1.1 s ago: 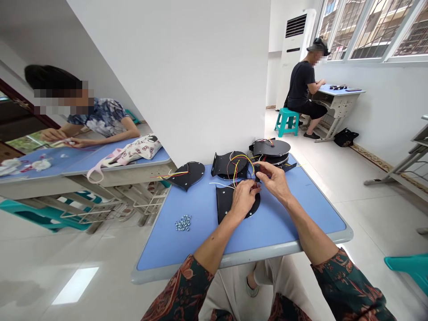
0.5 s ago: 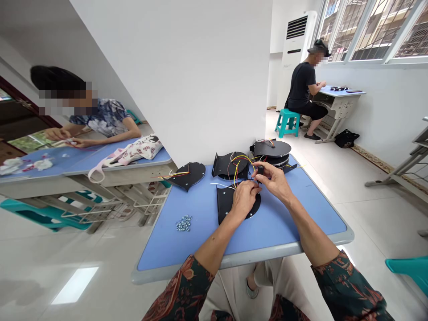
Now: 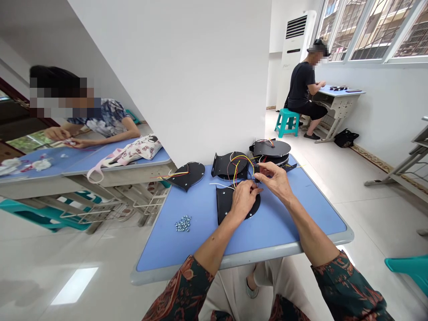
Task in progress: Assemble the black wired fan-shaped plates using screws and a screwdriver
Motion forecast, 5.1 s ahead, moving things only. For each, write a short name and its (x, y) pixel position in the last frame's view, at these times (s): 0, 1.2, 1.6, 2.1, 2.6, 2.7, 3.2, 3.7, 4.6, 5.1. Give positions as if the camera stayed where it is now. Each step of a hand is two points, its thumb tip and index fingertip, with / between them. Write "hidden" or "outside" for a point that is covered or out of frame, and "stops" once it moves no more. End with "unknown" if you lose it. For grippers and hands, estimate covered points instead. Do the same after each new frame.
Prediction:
black-handled screwdriver: (257, 173) (273, 170) (263, 172) (256, 183) (249, 195) (249, 196) stops
left hand: (258, 188)/(257, 192) (255, 190)/(260, 192) (188, 208)/(195, 210) (191, 218)/(197, 217) (242, 211)/(248, 203) (241, 209)/(248, 202) (245, 211)/(253, 207) (252, 207)/(252, 214) stops
right hand: (254, 173)/(254, 167) (271, 162)/(270, 158) (261, 169)/(261, 165) (254, 178)/(253, 173) (247, 194)/(244, 190) (246, 194)/(244, 190) (248, 199)/(246, 198) (246, 196)/(242, 191) (250, 195)/(243, 194) (247, 195)/(238, 190)

